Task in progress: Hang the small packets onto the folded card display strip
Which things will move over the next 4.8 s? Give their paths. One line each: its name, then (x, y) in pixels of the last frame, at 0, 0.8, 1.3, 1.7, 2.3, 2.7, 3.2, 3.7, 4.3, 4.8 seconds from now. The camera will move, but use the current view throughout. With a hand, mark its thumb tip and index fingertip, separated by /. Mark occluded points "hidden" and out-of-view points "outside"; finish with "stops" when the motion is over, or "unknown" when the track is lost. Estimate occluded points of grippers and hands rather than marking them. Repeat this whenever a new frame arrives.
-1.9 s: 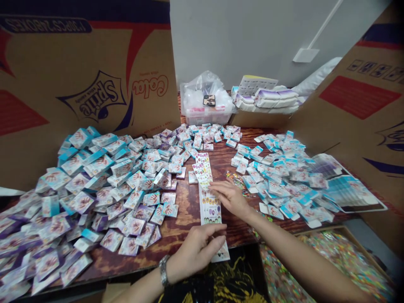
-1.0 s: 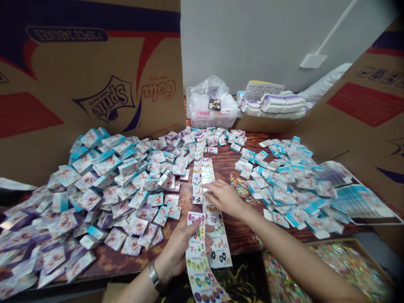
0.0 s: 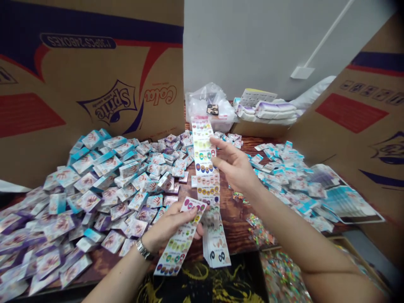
nail sticker strip: (180, 237) (175, 269) (191, 217) (202, 208) (201, 207) (199, 203) (202, 202) (205, 203) (219, 209) hidden
nail sticker strip: (205, 164) (212, 211) (225, 217) stops
small blue and white box: hidden hidden hidden hidden hidden hidden hidden hidden (243, 173) (231, 177)
left hand: (198, 210)/(206, 210) (197, 224)/(201, 228) (184, 184)/(200, 186) (202, 211)/(205, 208) (206, 218)/(208, 211) (206, 211)/(205, 204) (200, 203)/(202, 199) (206, 208)/(207, 199) (220, 213)/(222, 208) (234, 201)/(230, 178)
right hand: (211, 158)/(210, 139) (213, 186)/(208, 175) (202, 242)/(189, 242) (209, 197)/(204, 193) (210, 190)/(204, 185) (208, 189)/(203, 184) (206, 217)/(196, 213) (210, 205)/(206, 200) (241, 169)/(242, 168) (238, 178)/(236, 177)

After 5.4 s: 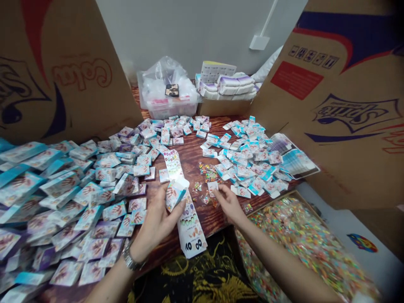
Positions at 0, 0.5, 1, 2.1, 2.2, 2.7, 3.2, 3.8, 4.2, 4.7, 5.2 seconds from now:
small blue and white box: (176, 194) (166, 201) (168, 200) (172, 204) (171, 203) (178, 201) (176, 206) (176, 203) (177, 201) (177, 204) (178, 199)
small packet of colorful beads: (213, 188) (211, 201) (196, 180) (198, 193) (198, 192) (191, 192) hidden hidden hidden hidden hidden
left hand: (181, 200)/(174, 184) (172, 206)/(168, 189) (172, 205)/(168, 190) (176, 210)/(170, 192) (175, 210)/(170, 192) (179, 208)/(176, 191) (180, 212)/(178, 193) (176, 212)/(177, 190) (175, 212)/(174, 189) (175, 214)/(180, 193) (173, 212)/(179, 195)
right hand: (216, 190)/(213, 190) (211, 196)/(207, 195) (197, 181)/(197, 181) (201, 190)/(197, 193) (205, 190)/(198, 192) (196, 191)/(191, 190) (194, 209)/(184, 215) (186, 198)/(181, 195) (185, 206)/(177, 200) (186, 203)/(176, 198) (182, 200)/(179, 198)

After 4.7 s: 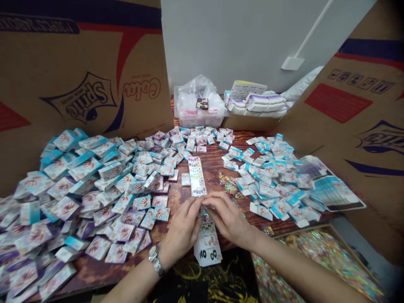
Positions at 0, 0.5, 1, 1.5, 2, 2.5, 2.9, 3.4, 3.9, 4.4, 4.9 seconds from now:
nail sticker strip: (206, 226) (206, 226) (206, 226) (206, 226) (206, 226) (206, 226) (198, 200) (202, 193) (207, 172) (193, 212) (192, 203)
small blue and white box: (203, 207) (203, 203) (199, 202) (196, 204) (163, 180) hidden hidden hidden hidden hidden hidden
left hand: (197, 217)/(205, 198) (196, 215)/(204, 200) (195, 214)/(196, 193) (192, 215)/(192, 193) (178, 193)/(174, 173) (205, 232)/(210, 216) (202, 222)/(201, 201) (200, 215)/(200, 197) (187, 206)/(195, 208) (188, 194)/(202, 198) (202, 221)/(202, 201)
right hand: (212, 208)/(203, 201) (208, 205)/(204, 202) (206, 205)/(199, 201) (199, 217)/(195, 197) (203, 210)/(194, 184) (201, 203)/(195, 194) (202, 193)/(200, 194) (214, 170)/(213, 173) (231, 179)/(224, 174) (211, 212)/(204, 209) (202, 222)/(191, 215)

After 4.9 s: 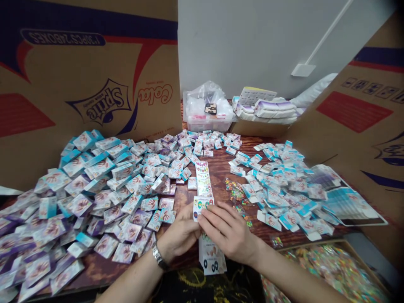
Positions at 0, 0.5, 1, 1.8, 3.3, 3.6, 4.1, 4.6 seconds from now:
nail sticker strip: (203, 208) (215, 209) hidden hidden hidden (203, 208) (205, 205) hidden
small blue and white box: hidden hidden (237, 166) (202, 196) (201, 209) (199, 210) (203, 208) (200, 207)
small packet of colorful beads: hidden hidden hidden (229, 199) (212, 199) (208, 201) hidden hidden
left hand: (211, 226)/(211, 207) (207, 210)/(211, 206) (209, 211)/(208, 204) (207, 203)/(202, 185) (203, 215)/(201, 197) (203, 217)/(202, 200) (201, 216)/(204, 198) (198, 215)/(200, 196)
right hand: (211, 228)/(200, 220) (210, 212)/(207, 201) (234, 167)/(235, 164) (230, 197)/(229, 200) (220, 200)/(214, 200) (215, 211)/(208, 212) (212, 204)/(208, 199) (207, 208)/(203, 205)

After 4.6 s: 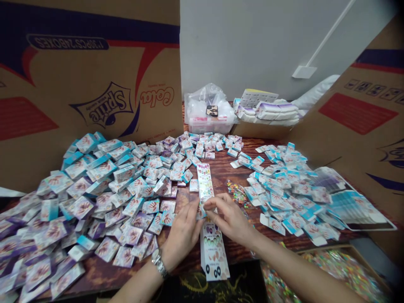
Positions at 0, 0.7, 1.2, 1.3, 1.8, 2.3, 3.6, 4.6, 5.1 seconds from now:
nail sticker strip: (211, 231) (211, 231) (211, 231) (211, 231) (211, 231) (211, 231) (208, 223) (199, 212) (193, 219)
stack of sticker strips: hidden hidden hidden hidden hidden hidden hidden (215, 249) (212, 225)
small blue and white box: (202, 210) (205, 206) (203, 206) (202, 207) (202, 213) (195, 203) hidden hidden hidden
left hand: (200, 219)/(202, 200) (200, 220)/(206, 206) (200, 220)/(199, 198) (200, 219)/(200, 198) (198, 219)/(198, 199) (195, 207)/(191, 186) (203, 208)/(202, 199) (203, 192)/(202, 191) (195, 197)/(197, 195)
right hand: (209, 212)/(205, 208) (207, 209)/(206, 199) (206, 208)/(203, 206) (207, 209)/(201, 207) (208, 211)/(200, 206) (213, 205)/(206, 195) (213, 202)/(204, 197) (213, 229)/(201, 218) (211, 179)/(211, 170)

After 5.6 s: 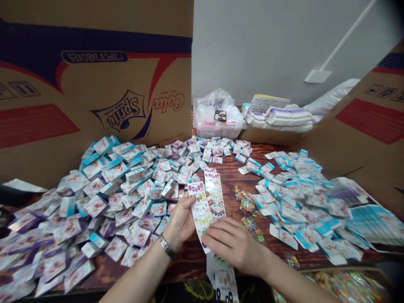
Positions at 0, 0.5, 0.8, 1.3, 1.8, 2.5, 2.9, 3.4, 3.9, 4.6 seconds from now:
nail sticker strip: (202, 215) (212, 205) (202, 208) (208, 210) (220, 213) hidden hidden hidden hidden hidden
small blue and white box: hidden hidden hidden hidden hidden (242, 173) (242, 180) (242, 180) (239, 198) (198, 221)
left hand: (200, 196)/(200, 191) (216, 218)/(217, 206) (212, 217)/(211, 207) (206, 208)/(212, 204) (214, 222)/(212, 203) (222, 240)/(228, 228) (220, 239)/(225, 229) (229, 230)/(235, 223) (242, 203)/(247, 199) (204, 214)/(203, 210)
right hand: (213, 244)/(200, 244) (217, 189)/(211, 187) (214, 216)/(202, 207) (214, 213)/(207, 206) (228, 206)/(224, 206) (237, 178)/(238, 173) (248, 161)/(249, 157) (239, 191)/(235, 190) (264, 185)/(260, 185) (242, 235)/(239, 232)

